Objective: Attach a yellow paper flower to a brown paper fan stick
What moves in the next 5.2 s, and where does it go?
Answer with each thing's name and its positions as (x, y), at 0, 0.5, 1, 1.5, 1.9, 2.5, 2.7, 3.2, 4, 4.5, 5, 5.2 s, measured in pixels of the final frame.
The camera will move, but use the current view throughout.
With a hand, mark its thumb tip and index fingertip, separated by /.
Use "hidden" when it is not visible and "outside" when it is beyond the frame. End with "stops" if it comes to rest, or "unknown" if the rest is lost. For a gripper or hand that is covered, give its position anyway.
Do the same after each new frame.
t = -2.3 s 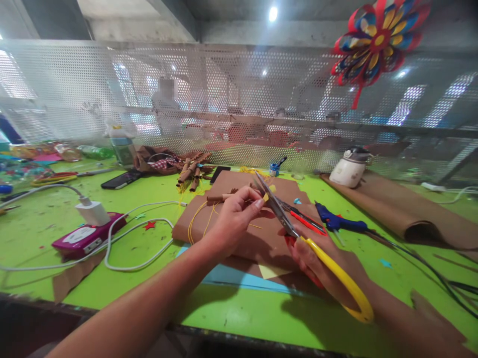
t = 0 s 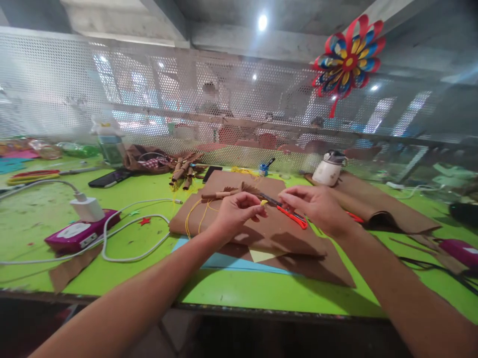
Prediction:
yellow paper flower: (264, 202) (270, 206) (269, 206) (268, 208) (268, 209) (269, 208) (270, 208) (269, 206) (270, 209) (270, 211) (267, 216) (268, 216)
left hand: (267, 208)/(262, 207) (270, 213)/(269, 217) (268, 207)/(275, 217) (270, 210)/(272, 221) (268, 209)/(271, 221) (270, 207)/(268, 218) (270, 209)/(267, 218) (267, 207)/(266, 216) (275, 213)/(266, 223) (273, 213)/(273, 214) (268, 216)/(268, 215) (269, 217)/(269, 213)
right hand: (285, 197)/(279, 200) (277, 207)/(269, 210) (277, 207)/(270, 211) (276, 210)/(273, 213) (271, 212)/(270, 215) (273, 212)/(273, 216) (273, 211)/(274, 215) (277, 213)/(270, 211) (274, 216)/(271, 217) (275, 214)/(271, 217) (275, 216)/(275, 221) (276, 214)/(277, 219)

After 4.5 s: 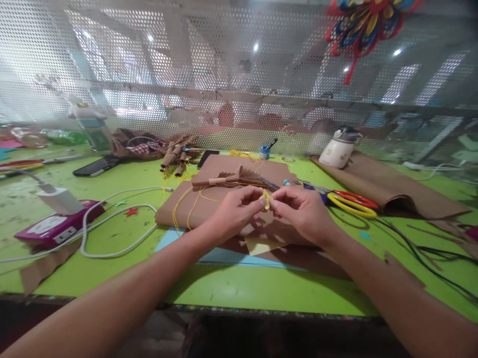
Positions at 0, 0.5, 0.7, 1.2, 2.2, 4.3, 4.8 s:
yellow paper flower: (267, 200) (263, 206) (265, 205) (263, 204) (262, 204) hidden (259, 191)
left hand: (270, 202)/(271, 203) (264, 205)/(265, 204) (265, 207)/(265, 202) (267, 207)/(264, 199) (266, 208)/(258, 208) unknown
right hand: (273, 203)/(269, 207) (273, 205)/(273, 210) (274, 203)/(276, 208) (265, 210)/(272, 215) (266, 213)/(273, 216) unknown

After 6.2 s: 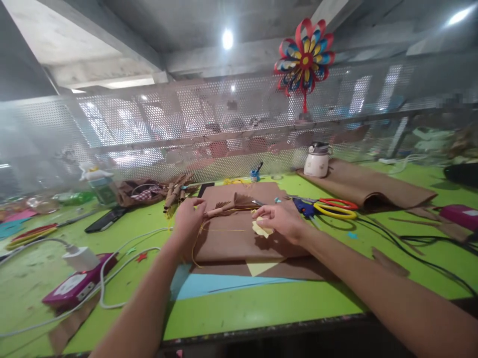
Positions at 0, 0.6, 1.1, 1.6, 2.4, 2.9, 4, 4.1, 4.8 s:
yellow paper flower: (262, 228) (267, 232) (263, 216) (274, 178) (276, 187) (251, 215) (237, 215) stops
brown paper fan stick: (228, 207) (225, 203) (216, 174) (267, 190) (260, 193) (236, 188) (232, 190) stops
red utility knife: (286, 210) (286, 210) (286, 210) (286, 210) (286, 210) (286, 210) (286, 210) (286, 210) (268, 209)
left hand: (205, 202)/(206, 203) (208, 212)/(205, 217) (212, 197)/(208, 200) (257, 224)/(256, 217) (263, 226)/(269, 235) (243, 212)/(251, 212) (240, 209)/(243, 212) (238, 209)/(240, 212) (236, 212)/(238, 209)
right hand: (257, 225)/(254, 219) (267, 230)/(256, 229) (260, 210)/(255, 215) (277, 181)/(269, 187) (278, 183)/(270, 182) (256, 216)/(254, 196) (271, 201)/(270, 198) (283, 191)/(281, 192) (280, 215)/(277, 211)

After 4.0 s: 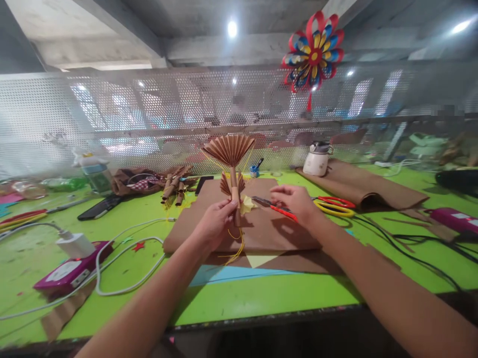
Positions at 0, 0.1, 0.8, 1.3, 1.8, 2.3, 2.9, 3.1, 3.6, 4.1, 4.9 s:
scissors with red and yellow handles: (330, 205) (330, 205) (330, 205) (330, 205) (330, 205) (330, 205) (330, 205) (330, 205) (327, 205) (324, 205) (282, 202)
red utility knife: (278, 209) (278, 209) (268, 204) (286, 183) (287, 185) (271, 200) (283, 203) (283, 203) (283, 203) (283, 203) (265, 201)
right hand: (273, 196)/(271, 193) (284, 188)/(282, 188) (279, 211)/(276, 207) (296, 192)/(294, 189) (295, 190)/(295, 187) (281, 203)/(280, 202) (292, 187)/(290, 188) (299, 184)/(295, 185) unknown

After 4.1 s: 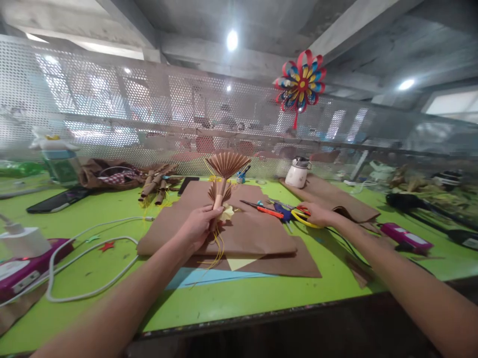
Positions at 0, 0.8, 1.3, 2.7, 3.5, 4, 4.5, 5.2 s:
scissors with red and yellow handles: (302, 214) (265, 208) (287, 197) (286, 200) (294, 204) stops
red utility knife: (264, 209) (250, 207) hidden hidden (275, 197) stops
blue hot glue gun: (283, 212) (283, 212) (283, 212) (283, 212) (283, 212) (281, 213) (288, 202) (246, 203)
right hand: (305, 220)/(297, 209) (267, 214)/(263, 202) (289, 199)/(285, 190) (271, 193)/(272, 192) (308, 212)/(305, 215) (295, 221)/(288, 213) (296, 208)/(293, 203) (265, 218)/(255, 220)

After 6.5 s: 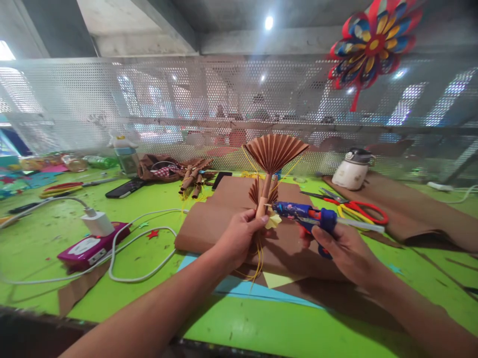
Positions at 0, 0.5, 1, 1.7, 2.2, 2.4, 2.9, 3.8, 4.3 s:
blue hot glue gun: (308, 216) (307, 216) (308, 218) (307, 219) (308, 218) (307, 219) (309, 216) (307, 221) (320, 209)
right hand: (312, 229)/(304, 239) (313, 229)/(310, 243) (312, 232)/(310, 246) (311, 235)/(312, 249) (312, 232)/(313, 248) (310, 235)/(312, 250) (312, 232)/(311, 246) (310, 236)/(311, 249) (316, 223)/(314, 222)

